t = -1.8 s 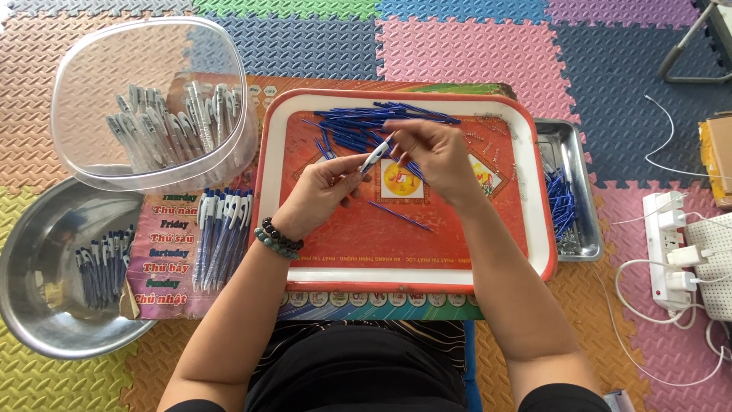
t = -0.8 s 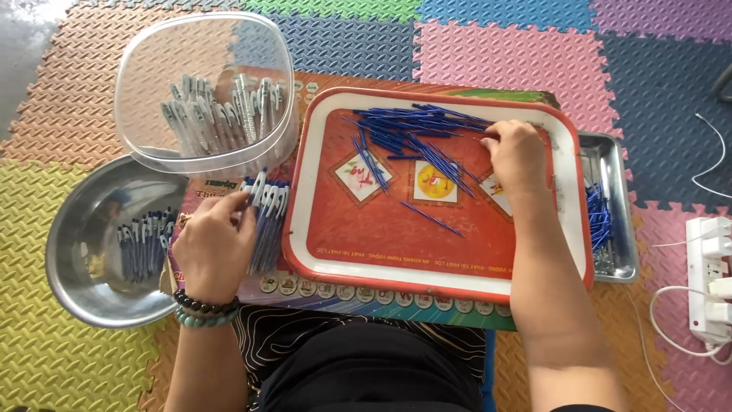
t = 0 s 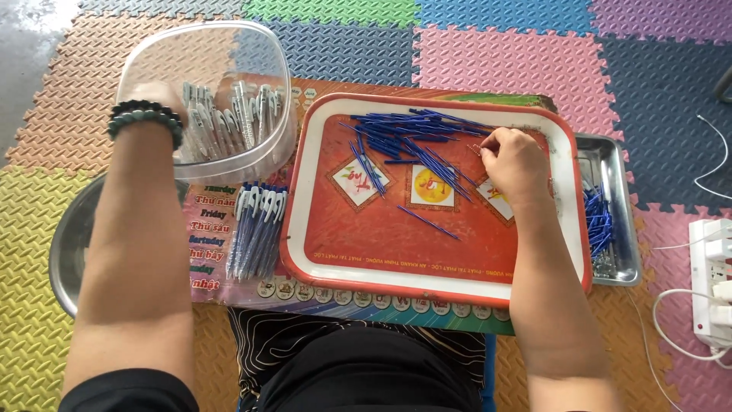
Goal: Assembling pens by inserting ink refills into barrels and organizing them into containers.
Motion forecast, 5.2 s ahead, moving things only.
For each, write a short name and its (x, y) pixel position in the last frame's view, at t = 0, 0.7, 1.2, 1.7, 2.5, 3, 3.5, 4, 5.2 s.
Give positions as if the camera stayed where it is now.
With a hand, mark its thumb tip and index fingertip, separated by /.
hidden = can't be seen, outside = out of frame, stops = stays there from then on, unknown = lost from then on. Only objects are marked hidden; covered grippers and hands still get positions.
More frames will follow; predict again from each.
clear pen with white clip: hidden (250, 40) (402, 179) (399, 183) (389, 179) (396, 191) (390, 179) (381, 170) (390, 188)
left hand: (175, 115)/(160, 112) (274, 42)/(273, 8) (402, 170)/(411, 149) (400, 174)/(412, 153) (389, 168)/(400, 148) (399, 184)/(414, 166) (390, 168)/(400, 146) (378, 160)/(387, 140) (392, 178)/(403, 159)
right hand: (488, 151)/(489, 151) (473, 137)/(464, 121) (436, 139)/(444, 129) (426, 148)/(429, 144) (455, 131)/(447, 137) (477, 119)/(502, 96) (422, 142)/(413, 139) (404, 164)/(408, 163) (431, 140)/(435, 126)

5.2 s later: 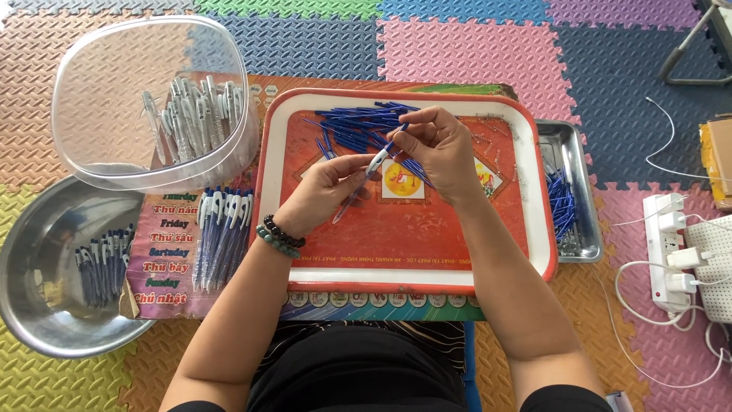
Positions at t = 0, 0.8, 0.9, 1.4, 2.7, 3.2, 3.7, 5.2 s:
clear pen with white clip: (359, 185) (358, 184) (361, 186) (361, 175) (361, 177) (356, 175) (224, 208) hidden
blue pen plunger: (397, 135) (394, 139) (394, 139) (393, 144) (390, 152) hidden hidden hidden
left hand: (360, 175)/(371, 154) (360, 172)/(371, 154) (360, 173)/(372, 156) (358, 173)/(368, 153) (357, 174)/(368, 157) (357, 171)/(364, 152) (230, 205)/(230, 188) (201, 29)/outside
right hand: (398, 134)/(401, 120) (404, 128)/(399, 120) (404, 128)/(401, 121) (401, 134)/(398, 130) (392, 150)/(385, 156) (448, 120)/(442, 114) (445, 139)/(448, 136) (431, 128)/(426, 121)

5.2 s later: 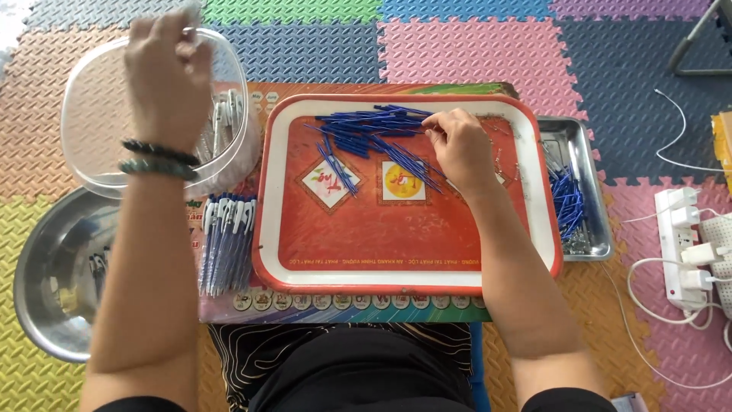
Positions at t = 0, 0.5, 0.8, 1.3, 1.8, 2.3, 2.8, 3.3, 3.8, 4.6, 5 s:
clear pen with white clip: (189, 34) (380, 161) (377, 166) (374, 171) (352, 147) (350, 148) (358, 167) (374, 188) (372, 178) (371, 180) (375, 186)
blue pen plunger: hidden hidden hidden hidden hidden hidden hidden hidden hidden (430, 126) (406, 151)
left hand: (204, 45)/(196, 14) (385, 160)/(388, 131) (381, 163)/(385, 138) (380, 165)/(387, 141) (350, 143)/(351, 117) (347, 143)/(347, 119) (359, 155)/(361, 133) (378, 179)/(387, 161) (373, 168)/(380, 144) (369, 166)/(376, 144) (376, 175)/(383, 153)
right hand: (431, 132)/(425, 125) (413, 123)/(420, 113) (409, 128)/(415, 119) (400, 139)/(404, 132) (400, 139)/(396, 134) (404, 138)/(401, 141) (415, 159)/(420, 159) (429, 113)/(460, 73) (447, 95)/(445, 94) (436, 136)/(428, 118) (402, 157)/(395, 121)

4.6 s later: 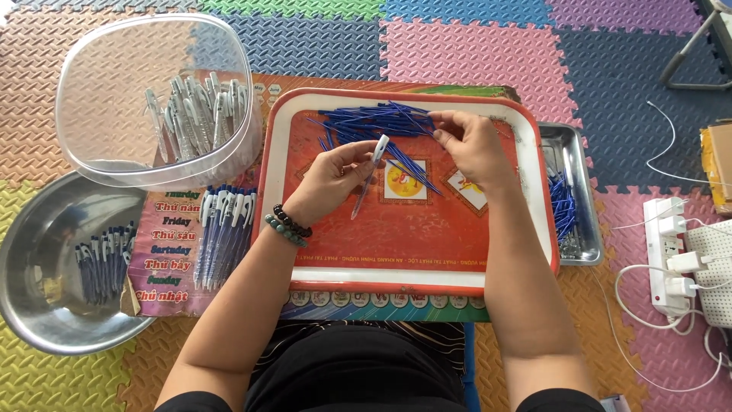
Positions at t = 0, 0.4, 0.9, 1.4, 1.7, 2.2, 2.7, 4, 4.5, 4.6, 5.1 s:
clear pen with white clip: (369, 176) (374, 182) (374, 184) (371, 177) (372, 173) (373, 168) (372, 171) (335, 164) (217, 222) (216, 223) hidden
blue pen plunger: (430, 125) (407, 148) (411, 130) (407, 135) (404, 141) (401, 140) hidden hidden hidden hidden hidden
left hand: (369, 162)/(376, 140) (375, 171)/(383, 149) (375, 172)/(384, 151) (375, 170)/(385, 151) (372, 168)/(384, 149) (368, 169)/(378, 149) (368, 171)/(378, 151) (341, 161)/(346, 134) (232, 222)/(224, 203) (232, 222)/(223, 203) (176, 175)/(160, 178)
right hand: (436, 134)/(428, 116) (403, 154)/(397, 118) (416, 124)/(416, 104) (418, 126)/(417, 116) (416, 128)/(416, 124) (405, 139)/(400, 136) (400, 143)/(399, 146) (476, 135)/(476, 132) (479, 136)/(480, 134) (480, 133)/(480, 132) (487, 127)/(484, 117)

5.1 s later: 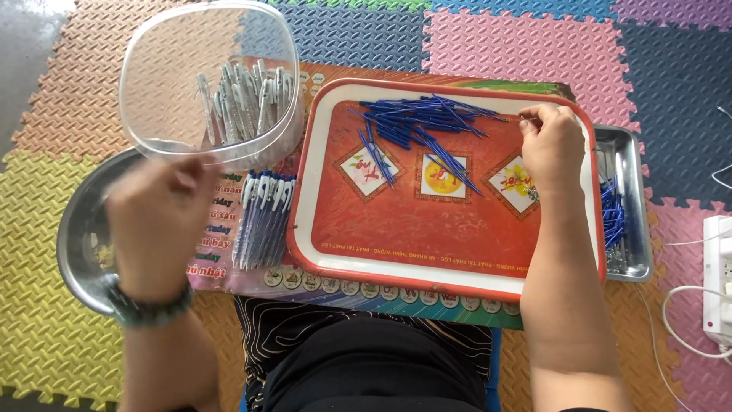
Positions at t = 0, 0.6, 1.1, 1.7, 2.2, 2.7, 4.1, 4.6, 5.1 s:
clear pen with white clip: hidden hidden (403, 155) (410, 177) (396, 169) (403, 186) (388, 165) (393, 177) (396, 173)
left hand: (215, 161)/(201, 163) (235, 125)/(222, 91) (406, 158)/(417, 125) (412, 179)/(421, 148) (397, 164)/(398, 134) (404, 182)/(416, 157) (388, 159)/(393, 133) (395, 173)/(405, 148) (394, 173)/(407, 148)
right hand: (528, 124)/(525, 113) (512, 124)/(499, 112) (474, 114)/(484, 107) (435, 139)/(439, 134) (434, 165)/(437, 162) (492, 99)/(509, 84) (418, 144)/(409, 117) (432, 125)/(442, 97) (441, 121)/(438, 116)

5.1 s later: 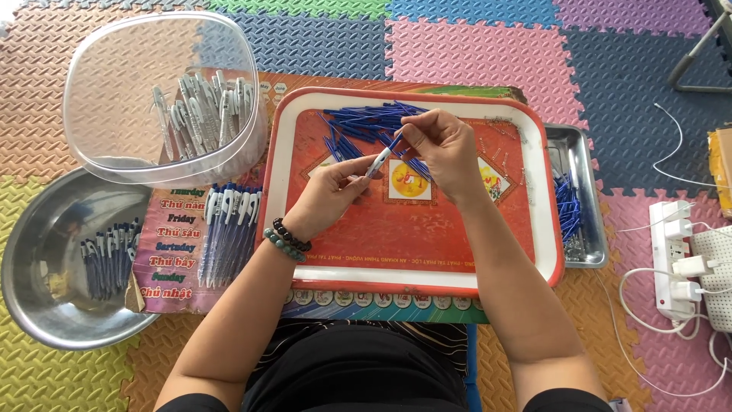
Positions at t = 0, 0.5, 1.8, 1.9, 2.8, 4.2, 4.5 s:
clear pen with white clip: (365, 180) (366, 177) (199, 228) hidden hidden hidden hidden
bunch of assembled blue pens: (230, 235) (230, 235) (230, 235) (224, 234) (226, 227) (23, 252) (156, 231)
red and white tray: (411, 190) (411, 190) (411, 190) (411, 190) (418, 193) (428, 184) (428, 184)
left hand: (363, 180)/(374, 154) (364, 179)/(375, 154) (201, 224)/(200, 203) (225, 232)/(198, 188) (245, 256)/(201, 191) (83, 282)/(45, 258) (188, 246)/(158, 242)
right hand: (406, 127)/(404, 122) (400, 137)/(397, 138) (368, 262)/(371, 243) (368, 303)/(367, 270) (395, 294)/(396, 283) (407, 289)/(406, 273) (409, 288)/(409, 271)

